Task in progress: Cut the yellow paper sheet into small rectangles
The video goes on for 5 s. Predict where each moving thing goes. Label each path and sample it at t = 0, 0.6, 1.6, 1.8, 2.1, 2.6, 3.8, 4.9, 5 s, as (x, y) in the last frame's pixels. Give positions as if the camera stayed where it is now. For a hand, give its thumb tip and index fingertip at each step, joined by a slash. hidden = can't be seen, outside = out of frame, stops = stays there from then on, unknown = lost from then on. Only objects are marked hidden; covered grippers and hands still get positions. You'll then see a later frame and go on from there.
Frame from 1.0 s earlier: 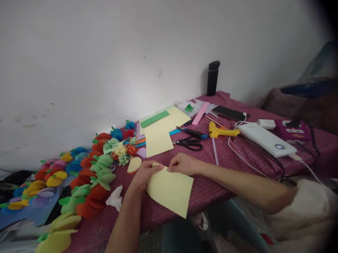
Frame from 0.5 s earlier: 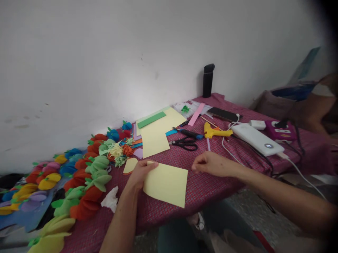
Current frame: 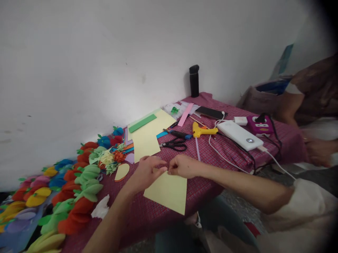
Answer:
folded pale yellow paper sheet: (167, 190) (170, 187) (178, 189) (178, 183) (173, 171) (173, 170) (171, 166) (168, 176) (168, 181)
left hand: (165, 169)/(166, 165) (170, 170)/(171, 174) (156, 172)/(157, 176) (148, 167)/(149, 168) (155, 172)/(158, 166) (160, 174)/(162, 173) (169, 179)/(172, 177) (148, 167)/(145, 160) (146, 165)/(139, 154)
right hand: (170, 173)/(173, 175) (184, 171)/(185, 174) (180, 171)/(180, 173) (181, 167)/(182, 169) (178, 159)/(179, 162) (178, 161)/(180, 164) (176, 156)/(179, 160) (172, 163)/(178, 167) (169, 167)/(175, 171)

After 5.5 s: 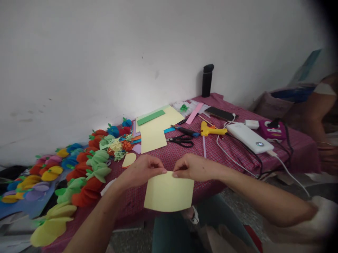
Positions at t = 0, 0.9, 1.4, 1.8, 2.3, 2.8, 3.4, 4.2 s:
folded pale yellow paper sheet: (169, 191) (164, 206) (173, 200) (167, 183) (169, 169) (167, 169) (168, 171) (169, 167)
left hand: (166, 171)/(165, 176) (167, 184)/(167, 192) (164, 182)/(162, 188) (153, 157)/(153, 160) (170, 166)/(173, 157) (178, 171)/(180, 158) (180, 159)/(174, 146) (171, 185)/(173, 169)
right hand: (176, 176)/(180, 180) (190, 176)/(190, 180) (183, 183)/(183, 187) (178, 175)/(180, 180) (185, 163)/(185, 162) (185, 187)/(176, 174) (188, 206)/(180, 179) (185, 134)/(187, 130)

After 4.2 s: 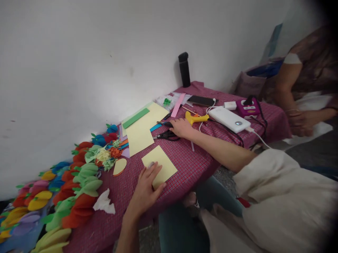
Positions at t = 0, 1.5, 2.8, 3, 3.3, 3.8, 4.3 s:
blue and black utility knife: (170, 125) (161, 166) (185, 179) (186, 179) (187, 177) (191, 175) (189, 172)
left hand: (163, 183)/(163, 166) (154, 184)/(160, 180) (153, 179)/(157, 172) (163, 169)/(164, 157) (171, 169)/(168, 155) stops
right hand: (171, 129)/(172, 124) (169, 176)/(162, 163) (197, 185)/(184, 175) (198, 185)/(186, 175) (199, 184)/(188, 174) (203, 182)/(191, 173) (199, 178)/(188, 169)

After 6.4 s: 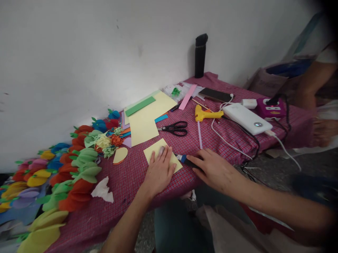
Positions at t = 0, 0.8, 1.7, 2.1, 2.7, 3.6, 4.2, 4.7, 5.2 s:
blue and black utility knife: (187, 162) (189, 156) (186, 152) (181, 150) (179, 149) (178, 146) (176, 145) (183, 136) (169, 127)
right hand: (196, 167)/(187, 158) (194, 162)/(187, 154) (191, 158)/(184, 151) (184, 156)/(179, 149) (181, 154)/(177, 147) (182, 151)/(178, 144) (179, 150)/(176, 144) (186, 143)/(183, 135) (172, 131)/(173, 126)

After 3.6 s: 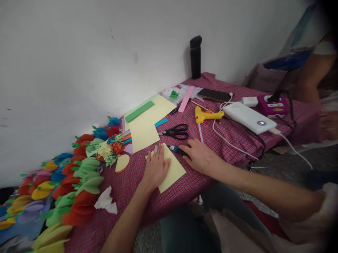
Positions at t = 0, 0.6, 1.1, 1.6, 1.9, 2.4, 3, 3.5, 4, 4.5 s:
folded pale yellow paper sheet: (166, 167) (166, 167) (166, 167) (166, 167) (166, 167) (165, 169) (152, 154) (154, 152) (162, 138) (153, 143)
blue and black utility knife: (180, 151) (177, 150) (184, 141) (170, 132) (171, 134) (171, 134) (171, 134) (171, 134) hidden hidden
left hand: (169, 160)/(164, 145) (169, 160)/(164, 145) (166, 158)/(162, 144) (153, 160)/(151, 152) (153, 160)/(151, 153) unknown
right hand: (184, 155)/(180, 148) (181, 155)/(178, 148) (188, 148)/(185, 139) (172, 135)/(174, 130) (164, 148)/(163, 141) (161, 151)/(162, 148) (156, 149)/(157, 151) (154, 146)/(157, 147) (160, 123)/(161, 128) (156, 133)/(153, 132)

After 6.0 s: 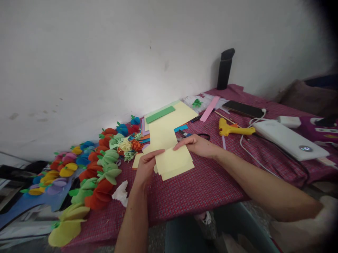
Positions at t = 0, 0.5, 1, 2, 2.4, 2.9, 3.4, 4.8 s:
folded pale yellow paper sheet: (174, 161) (173, 160) (174, 159) (166, 152) (168, 155) (168, 157) (169, 156) (177, 164)
left hand: (161, 156)/(162, 151) (160, 156)/(161, 153) (159, 158)/(161, 156) (163, 155)/(165, 151) (159, 151)/(161, 147) (164, 154)/(161, 151) (165, 155)/(163, 153) (172, 155)/(175, 158)
right hand: (181, 149)/(174, 150) (182, 149)/(175, 151) (185, 148)/(175, 154) (178, 148)/(183, 154) (177, 152)/(181, 156) (177, 155)/(180, 156) (177, 149)/(182, 152) (176, 150)/(179, 155)

